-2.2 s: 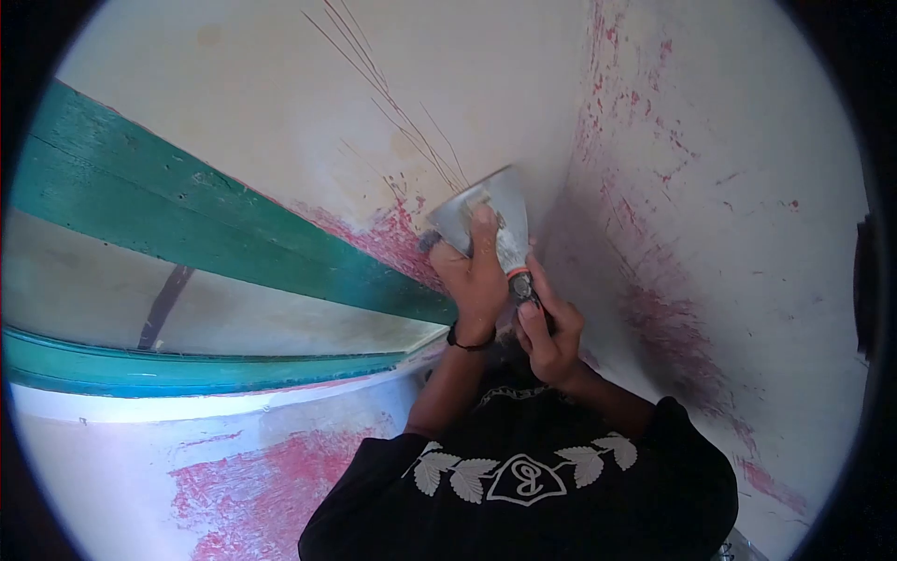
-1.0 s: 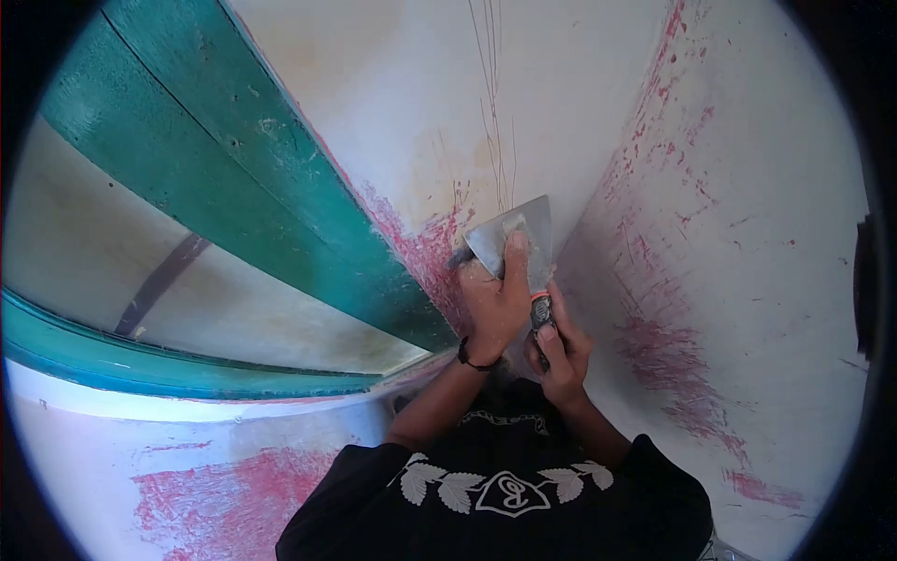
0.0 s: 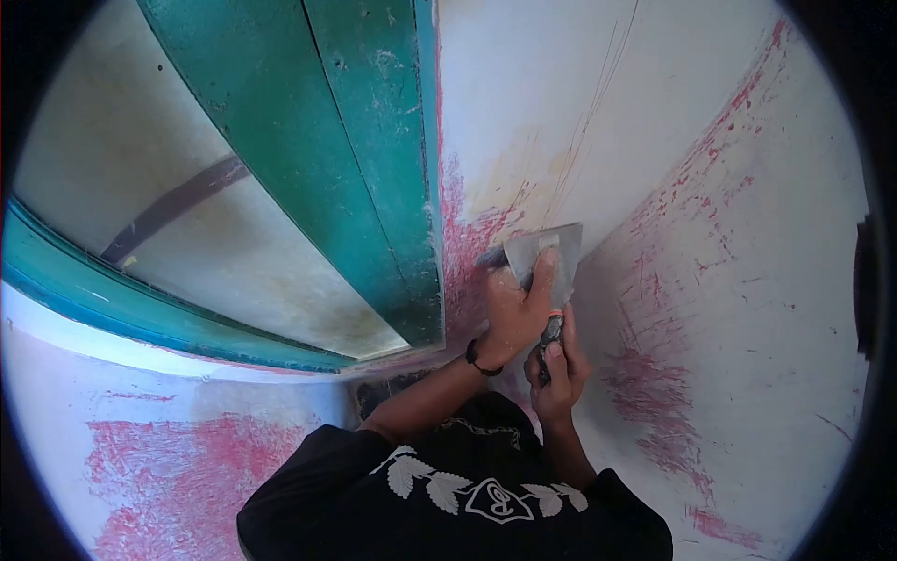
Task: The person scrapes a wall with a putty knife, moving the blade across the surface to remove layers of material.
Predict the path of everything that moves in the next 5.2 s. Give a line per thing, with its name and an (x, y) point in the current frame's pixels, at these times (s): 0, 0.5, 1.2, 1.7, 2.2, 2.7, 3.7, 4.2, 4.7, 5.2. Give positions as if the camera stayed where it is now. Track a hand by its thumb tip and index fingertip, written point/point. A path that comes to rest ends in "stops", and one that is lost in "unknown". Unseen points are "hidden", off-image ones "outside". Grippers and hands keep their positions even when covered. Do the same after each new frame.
left hand: (549, 257)/(553, 265) (554, 254)/(559, 266) (550, 260)/(555, 266) (549, 260)/(555, 270) (546, 260)/(549, 264) (538, 259)/(543, 260) (548, 257)/(554, 265) (543, 246)/(548, 251) (531, 259)/(537, 274) (532, 259)/(536, 266)

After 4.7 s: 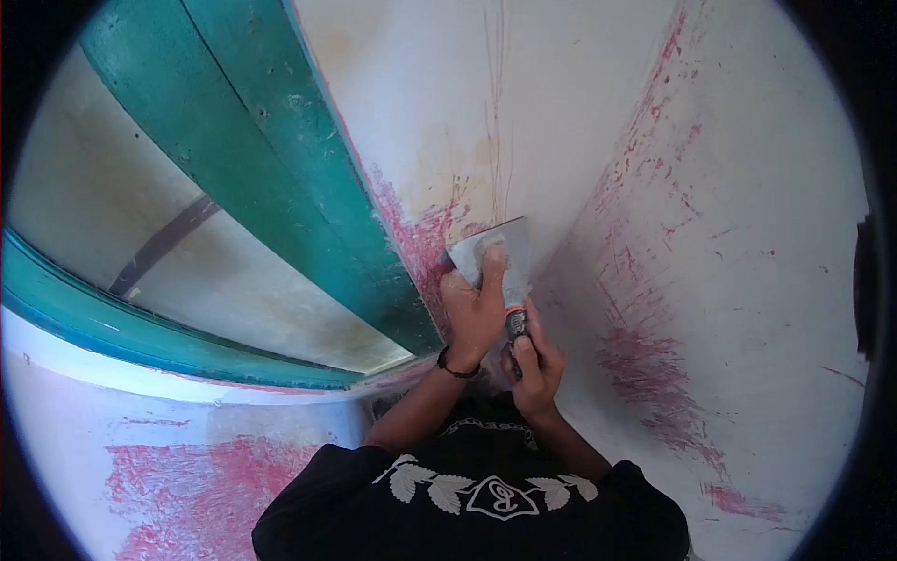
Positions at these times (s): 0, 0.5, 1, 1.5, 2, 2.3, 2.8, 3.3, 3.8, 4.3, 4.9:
putty knife with black and orange handle: (512, 280) (512, 280) (520, 281) (513, 285) (514, 285) (513, 288) (532, 259) (517, 291) (522, 270) (518, 296) (514, 299)
left hand: (493, 251)/(504, 264) (494, 250)/(502, 257) (506, 252)/(514, 268) (501, 259)/(515, 261) (500, 258)/(517, 264) (500, 265)/(513, 266) (517, 230)/(537, 234) (501, 268)/(514, 266) (502, 242)/(515, 250) (502, 274)/(513, 276) (505, 274)/(509, 279)
right hand: (521, 341)/(525, 302) (523, 338)/(523, 301) (526, 339)/(529, 302) (513, 346)/(527, 303) (513, 345)/(529, 301) (509, 341)/(529, 300) (537, 320)/(550, 263) (523, 344)/(534, 297) (532, 327)/(542, 273) (531, 349)/(541, 301) (525, 346)/(532, 304)

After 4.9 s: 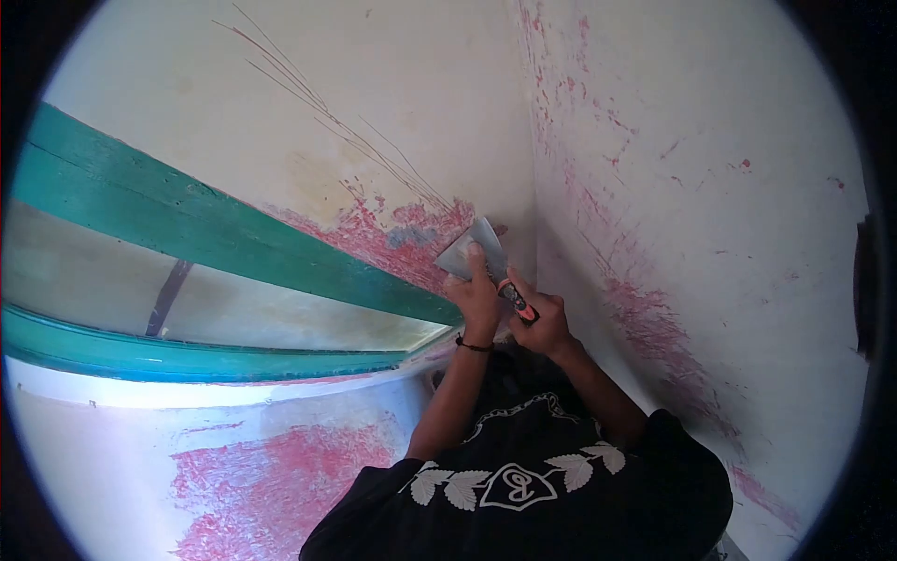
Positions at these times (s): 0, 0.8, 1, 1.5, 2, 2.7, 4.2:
left hand: (474, 242)/(486, 244) (479, 243)/(489, 241) (470, 237)/(486, 235) (463, 229)/(477, 227) (476, 235)/(490, 228) (473, 243)/(486, 243) (480, 253)/(487, 254)

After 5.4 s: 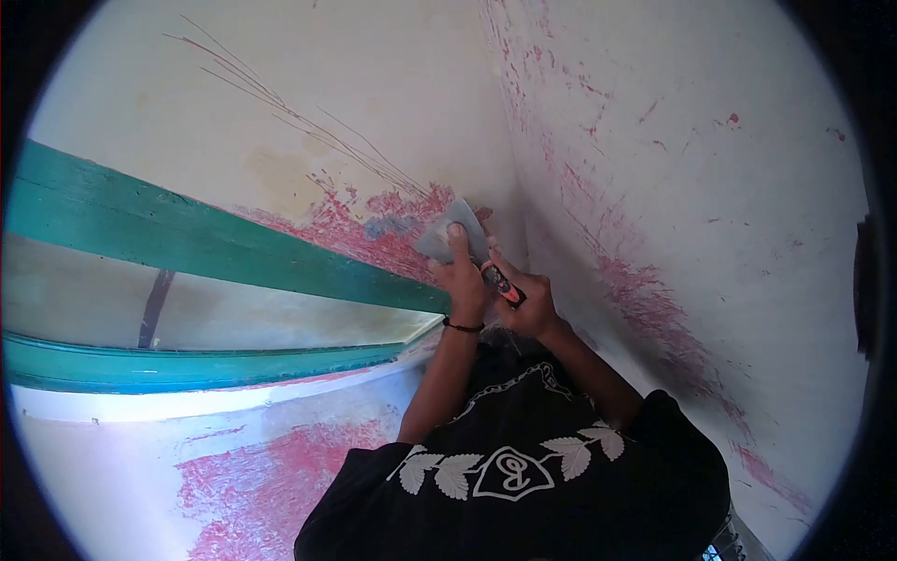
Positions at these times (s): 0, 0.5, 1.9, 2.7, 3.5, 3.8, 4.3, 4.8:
left hand: (456, 225)/(475, 223) (455, 227)/(470, 226) (449, 213)/(467, 212) (462, 234)/(470, 234) (460, 241)/(469, 239) (458, 235)/(470, 234) (463, 241)/(472, 242) (459, 223)/(470, 220)

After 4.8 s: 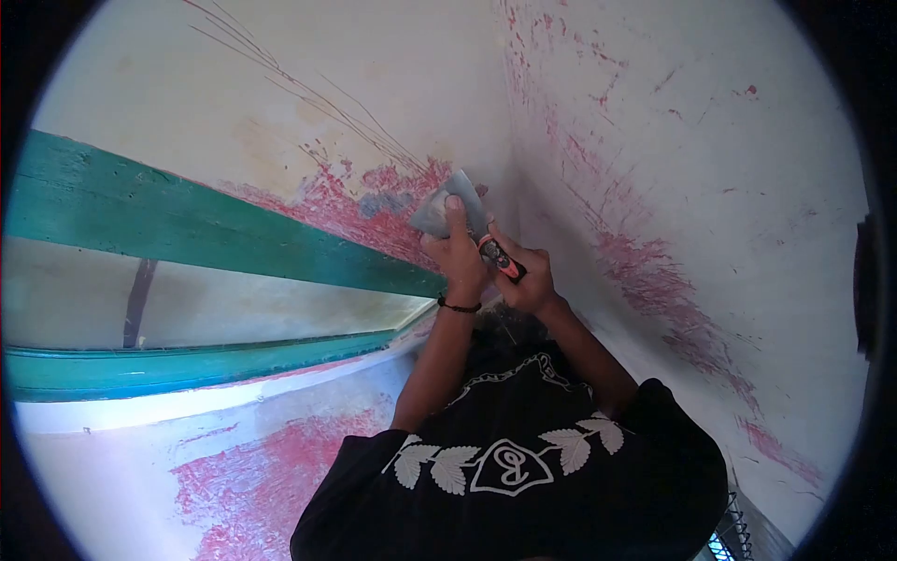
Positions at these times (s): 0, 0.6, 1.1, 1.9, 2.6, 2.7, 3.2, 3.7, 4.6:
putty knife with black and orange handle: (475, 223) (490, 231) stops
left hand: (456, 199)/(467, 197) (471, 210)/(481, 210) (472, 210)/(482, 212) (468, 210)/(478, 214) (469, 214)/(477, 219) (468, 211)/(478, 215) stops
right hand: (499, 269)/(494, 225) (510, 273)/(506, 233) stops

